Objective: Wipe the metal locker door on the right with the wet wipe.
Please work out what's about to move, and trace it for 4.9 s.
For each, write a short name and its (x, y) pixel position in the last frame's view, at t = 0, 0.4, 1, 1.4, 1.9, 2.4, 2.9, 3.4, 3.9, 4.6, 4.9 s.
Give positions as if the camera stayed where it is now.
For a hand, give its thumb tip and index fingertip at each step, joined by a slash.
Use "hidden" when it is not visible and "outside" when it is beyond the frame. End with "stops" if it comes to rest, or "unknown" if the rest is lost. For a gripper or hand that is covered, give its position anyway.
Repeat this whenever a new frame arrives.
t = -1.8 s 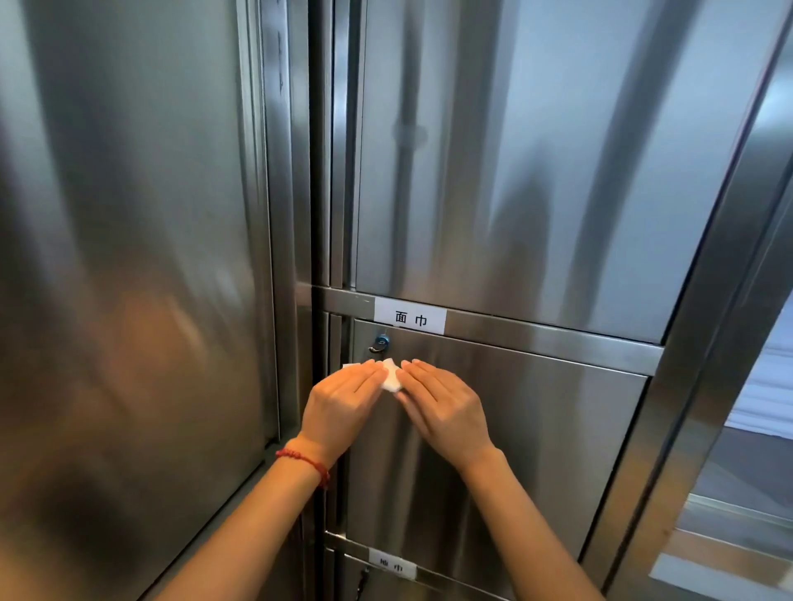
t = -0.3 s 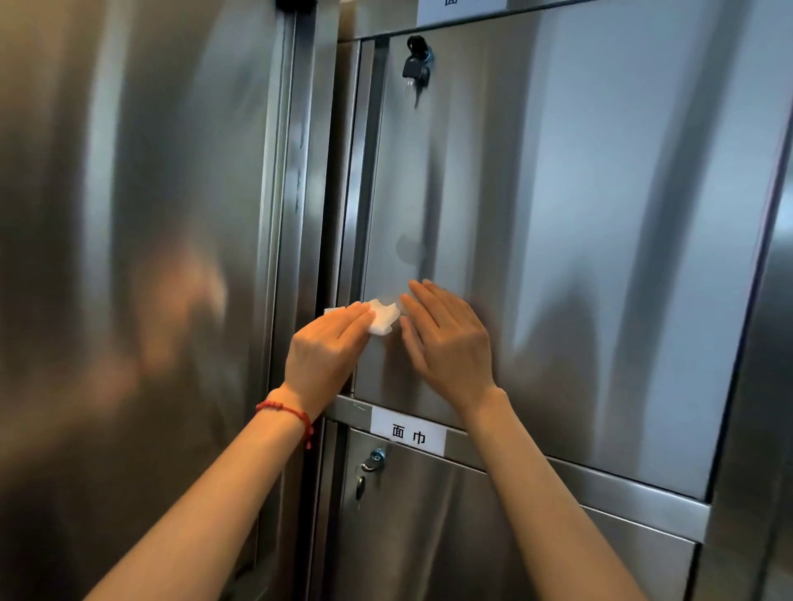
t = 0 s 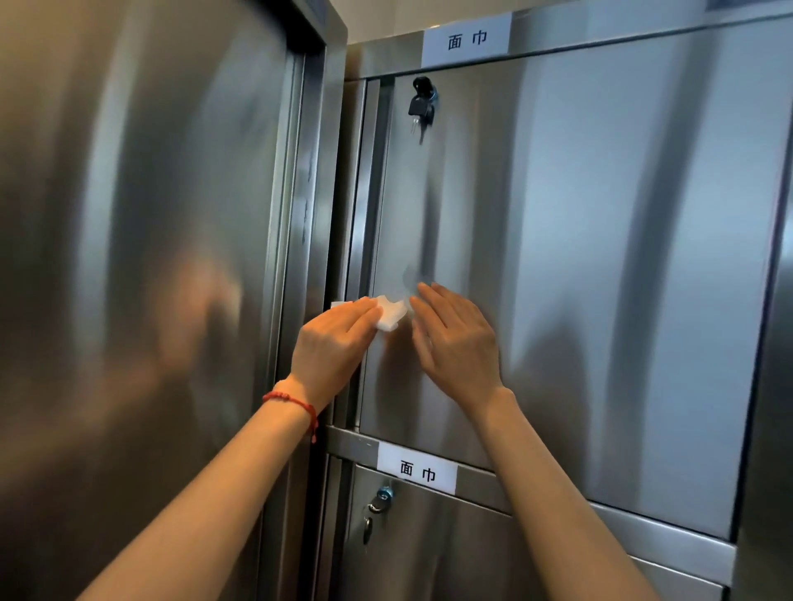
white wet wipe: (384, 312) (382, 277) (373, 230) (373, 220) (370, 232) (364, 219) (362, 227) (359, 220) stops
left hand: (375, 320)/(378, 307) (368, 297)/(373, 275) (361, 249)/(367, 228) (362, 248)/(368, 221) (355, 267)/(364, 236) (348, 264)/(357, 226) (347, 266)/(362, 233) (357, 246)/(371, 229) (355, 241)/(369, 230) (362, 262)/(374, 234) (359, 244)/(372, 231)
right hand: (420, 315)/(418, 299) (418, 295)/(416, 271) (416, 260)/(416, 239) (419, 263)/(418, 239) (423, 272)/(420, 240) (420, 265)/(418, 240) stops

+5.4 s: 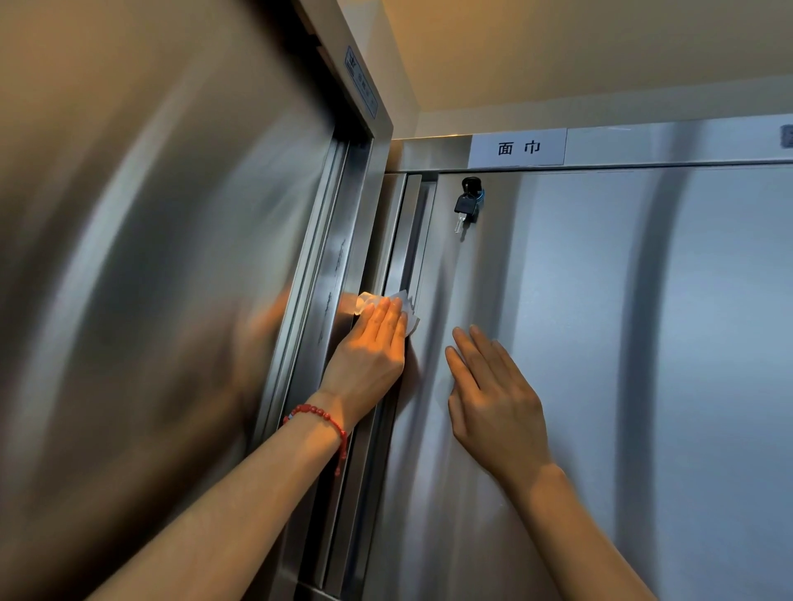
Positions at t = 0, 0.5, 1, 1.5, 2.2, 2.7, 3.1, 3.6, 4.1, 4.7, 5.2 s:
white wet wipe: (389, 305) (391, 296) (391, 294) (391, 294) (392, 288) (390, 292) (393, 288) (392, 282) (393, 277) (391, 282) (392, 273)
left hand: (383, 332)/(403, 319) (389, 330)/(404, 314) (391, 328)/(407, 317) (394, 330)/(408, 314) (397, 322)/(407, 307) (394, 326)/(406, 310) (395, 324)/(408, 307) (395, 314)/(408, 299) (392, 322)/(412, 300) (394, 316)/(404, 303) (383, 327)/(403, 298)

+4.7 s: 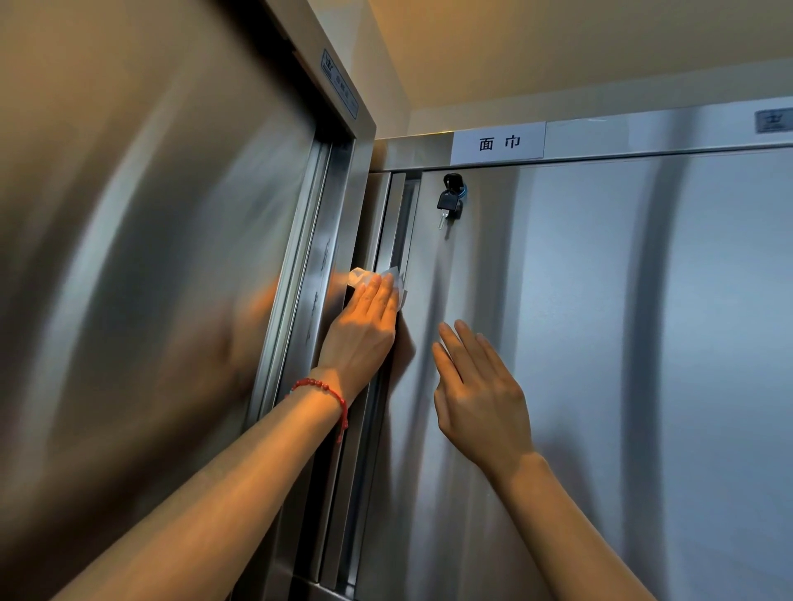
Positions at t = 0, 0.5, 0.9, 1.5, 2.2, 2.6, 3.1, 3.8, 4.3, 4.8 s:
white wet wipe: (378, 280) (380, 271) (381, 265) (383, 250) (383, 250) (384, 247) (383, 250) (387, 231) (389, 225) (389, 221)
left hand: (381, 314)/(392, 301) (373, 325)/(391, 296) (389, 305)/(407, 275) (391, 277)/(408, 239) (391, 276)/(408, 239) (390, 274)/(407, 236) (388, 277)/(406, 239) (390, 256)/(410, 218) (392, 249)/(410, 211) (394, 245)/(410, 206)

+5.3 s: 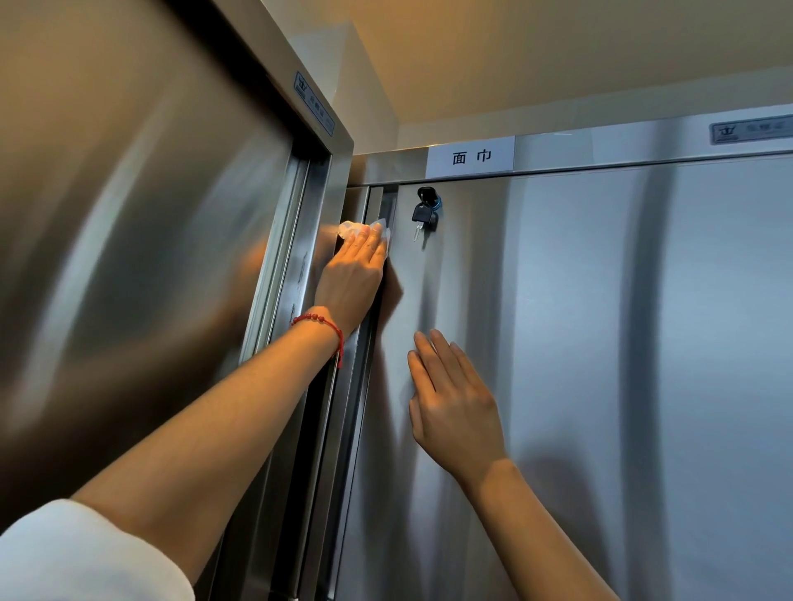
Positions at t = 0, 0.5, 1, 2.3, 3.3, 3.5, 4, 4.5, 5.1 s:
white wet wipe: (365, 232) (366, 226) (367, 221) (368, 211) (363, 239) (362, 249) (356, 276) (351, 308) (350, 314)
left hand: (369, 258)/(385, 220) (371, 249)/(387, 211) (372, 246)/(387, 208) (372, 232)/(388, 196) (368, 264)/(385, 227) (367, 276)/(382, 241) (354, 315)/(372, 284) (339, 353)/(361, 321) (339, 369)/(360, 329)

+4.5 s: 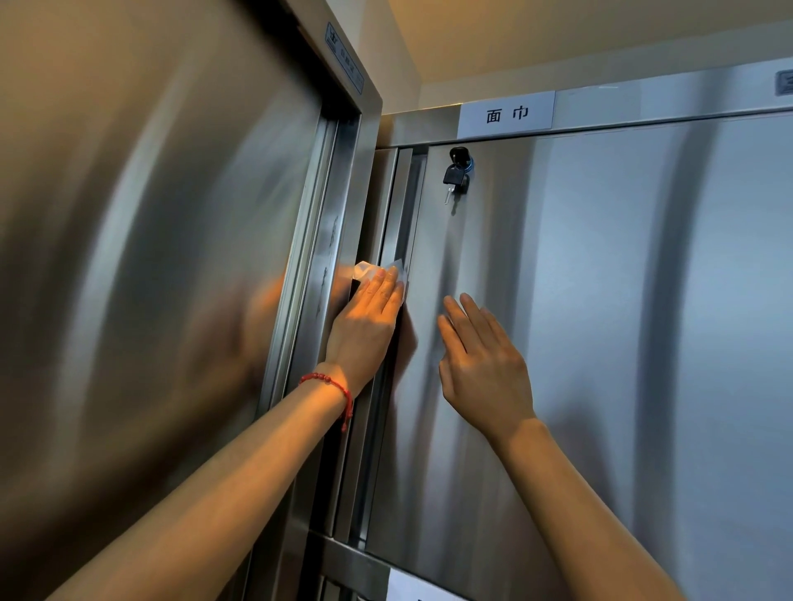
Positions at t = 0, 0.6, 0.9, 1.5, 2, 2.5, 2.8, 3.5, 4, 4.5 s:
white wet wipe: (380, 273) (380, 279) (380, 281) (377, 293) (375, 300) (373, 310) (371, 326) (369, 338) (367, 348) (365, 358)
left hand: (369, 317)/(390, 285) (369, 331)/(389, 293) (369, 336)/(390, 299) (378, 326)/(393, 309) (373, 339)/(392, 316) (379, 344)/(394, 326) (371, 357)/(387, 337) (371, 360)/(390, 353) (374, 371)/(387, 361) (371, 381)/(386, 370)

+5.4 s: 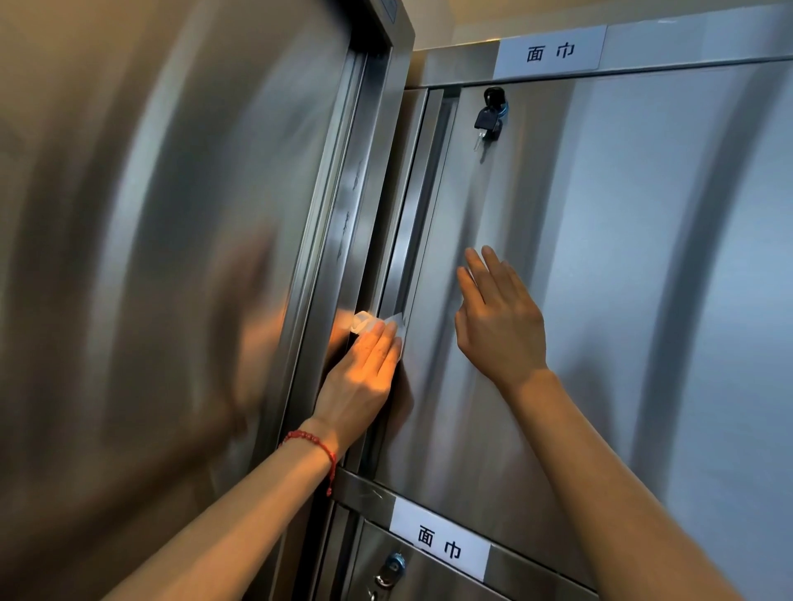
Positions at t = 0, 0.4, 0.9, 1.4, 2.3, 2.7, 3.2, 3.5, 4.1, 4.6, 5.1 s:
white wet wipe: (378, 326) (375, 336) (373, 348) (371, 357) (368, 372) (369, 373) (365, 386) (366, 384) (361, 406) (358, 421) (355, 432)
left hand: (381, 348)/(397, 337) (378, 360)/(394, 347) (374, 371)/(392, 356) (372, 378)/(391, 363) (366, 392)/(381, 376) (362, 394)/(381, 377) (361, 406)/(377, 390) (361, 405)/(378, 389) (359, 429)/(373, 413) (358, 445)/(372, 427) (355, 454)/(372, 439)

